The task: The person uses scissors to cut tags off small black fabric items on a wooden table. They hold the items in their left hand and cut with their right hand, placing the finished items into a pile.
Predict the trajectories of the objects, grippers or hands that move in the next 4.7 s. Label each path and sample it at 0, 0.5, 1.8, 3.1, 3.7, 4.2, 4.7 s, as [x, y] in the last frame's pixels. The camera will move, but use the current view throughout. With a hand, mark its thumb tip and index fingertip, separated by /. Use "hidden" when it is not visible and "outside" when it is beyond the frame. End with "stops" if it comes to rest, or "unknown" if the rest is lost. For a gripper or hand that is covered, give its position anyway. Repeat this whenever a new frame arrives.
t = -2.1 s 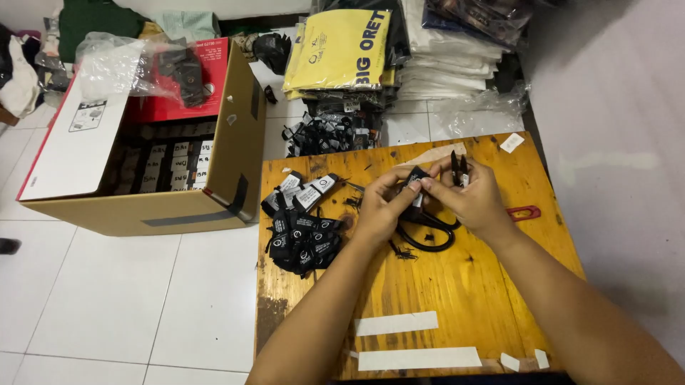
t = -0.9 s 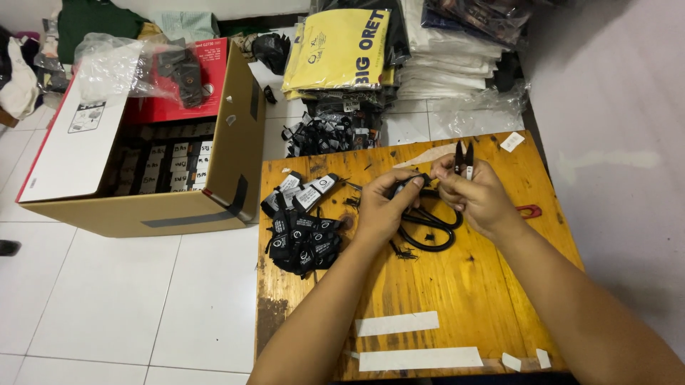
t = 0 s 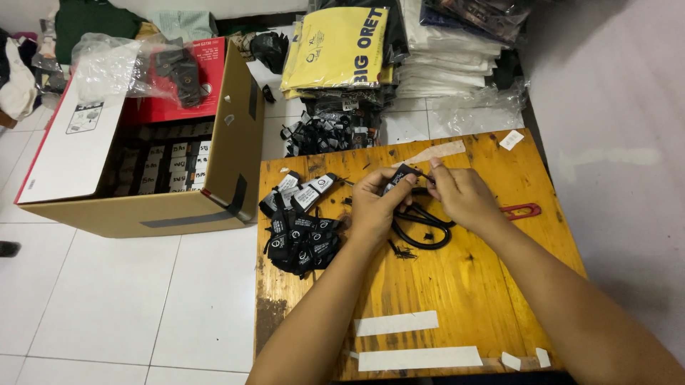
small black thread snips: [430, 179] [429, 179] [430, 181] [444, 184] [456, 175] stops
bunch of black fabric labels: [402, 180] [404, 180] [413, 185] [407, 192] [415, 186] stops
left hand: [415, 176]/[411, 176] [415, 177]/[412, 176] [424, 185]/[422, 185] [401, 173]/[417, 168] [413, 180]/[411, 158] [416, 179]/[410, 171] [401, 172]/[406, 175]
right hand: [437, 159]/[437, 206] [437, 159]/[438, 208] [433, 161]/[440, 209] [409, 197]/[412, 184] [417, 183]/[419, 167] [424, 177]/[426, 169] [422, 180]/[421, 173]

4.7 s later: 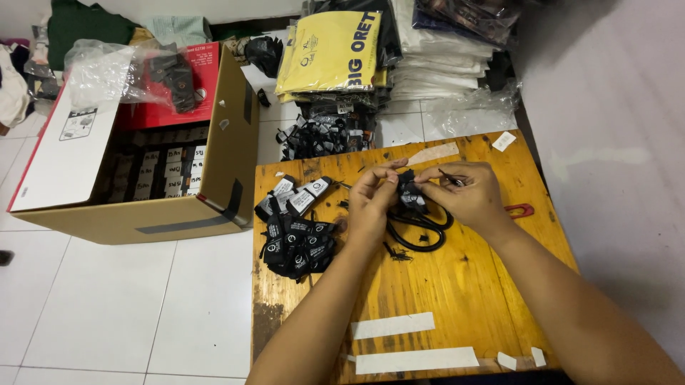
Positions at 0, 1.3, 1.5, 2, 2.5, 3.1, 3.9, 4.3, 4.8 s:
small black thread snips: [453, 180] [459, 167] [455, 169] [455, 177] [454, 177] [452, 173] [430, 180] [425, 183] [423, 184]
left hand: [395, 174]/[399, 178] [413, 190]/[412, 180] [415, 192]/[412, 182] [414, 187]/[416, 196] [416, 186]/[410, 178] [420, 189]/[418, 186] [415, 186]/[412, 181] stops
right hand: [416, 182]/[414, 175] [425, 172]/[426, 163] [421, 182]/[425, 169] [420, 183]/[420, 174] [416, 181]/[418, 173] [419, 183]/[423, 176] [435, 154]/[431, 203] [430, 166]/[434, 210] [431, 170]/[436, 210]

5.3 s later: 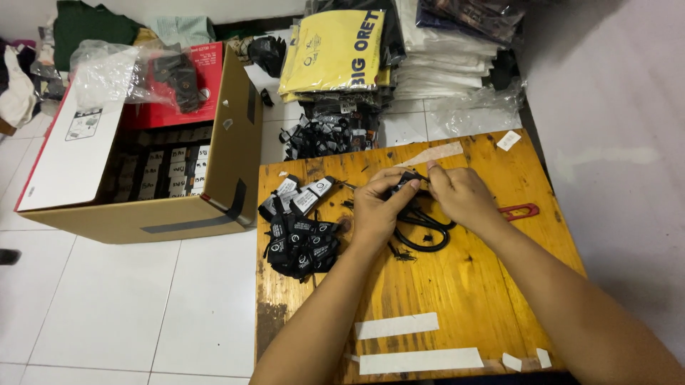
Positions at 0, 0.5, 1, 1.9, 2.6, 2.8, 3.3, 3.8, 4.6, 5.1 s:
small black thread snips: [426, 182] [427, 185] [427, 185] [425, 183] [428, 181] [451, 164] [449, 187] [454, 173] [431, 184] [428, 184]
left hand: [421, 182]/[417, 178] [419, 182]/[416, 180] [419, 182]/[416, 180] [421, 183]/[417, 181] [421, 184]/[418, 181] [422, 184]/[415, 178] [408, 183]/[410, 165] [413, 184]/[402, 158] [415, 180]/[412, 175] [417, 182]/[412, 180]
right hand: [434, 167]/[439, 207] [434, 170]/[443, 210] [434, 170]/[441, 211] [432, 166]/[444, 207] [434, 164]/[443, 210] [470, 140]/[425, 169] [415, 196]/[414, 189] [426, 184]/[429, 178] [433, 162]/[437, 211] [434, 169]/[444, 213]

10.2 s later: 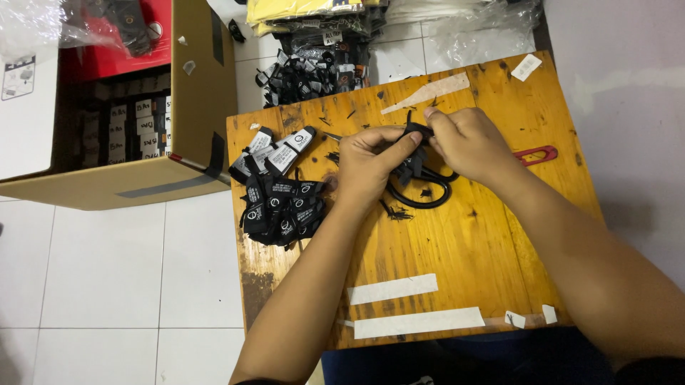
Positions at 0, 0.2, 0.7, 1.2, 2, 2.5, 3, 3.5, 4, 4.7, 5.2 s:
small black thread snips: [430, 133] [429, 133] [433, 116] [443, 142] [457, 129] [474, 116] [446, 121] [465, 118] [457, 121] [457, 128] [451, 131]
bunch of black fabric labels: [413, 149] [413, 149] [408, 146] [396, 139] [395, 130] [421, 117] [414, 144] [402, 139] stops
left hand: [424, 135]/[417, 133] [423, 135]/[416, 132] [417, 127]/[412, 125] [393, 116]/[400, 122] [388, 119]/[386, 95] [375, 120]/[391, 100] [421, 145]/[420, 114] [410, 131]/[405, 115] [409, 134]/[388, 112] [414, 139]/[404, 114] [413, 140]/[395, 111]
right hand: [430, 114]/[445, 165] [431, 112]/[444, 164] [440, 95]/[444, 154] [396, 176]/[410, 140] [414, 129]/[409, 124] [419, 122]/[421, 114] [421, 137]/[421, 137] [399, 145]/[412, 127] [415, 121]/[420, 120] [418, 121]/[416, 122] [422, 124]/[417, 120]

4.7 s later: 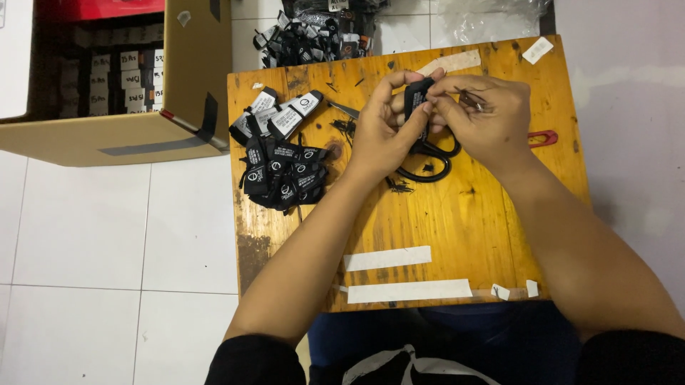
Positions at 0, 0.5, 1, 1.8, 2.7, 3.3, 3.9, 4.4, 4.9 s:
small black thread snips: [473, 101] [465, 104] [473, 100] [475, 96] [456, 96] [450, 102] [448, 100] [448, 107] [448, 109]
left hand: [429, 108]/[422, 82] [427, 110]/[413, 78] [425, 106]/[423, 94] [436, 114]/[436, 108] [430, 108]/[437, 99] [434, 112]/[441, 104] [434, 113]/[442, 106] [438, 119]/[446, 116] [439, 120]/[445, 119]
right hand: [434, 90]/[433, 91] [437, 94]/[433, 89] [432, 95]/[432, 85] [436, 99]/[439, 100] [462, 64]/[452, 125] [456, 78]/[464, 136] [456, 78]/[466, 134] [454, 88]/[459, 139] [453, 84]/[459, 136]

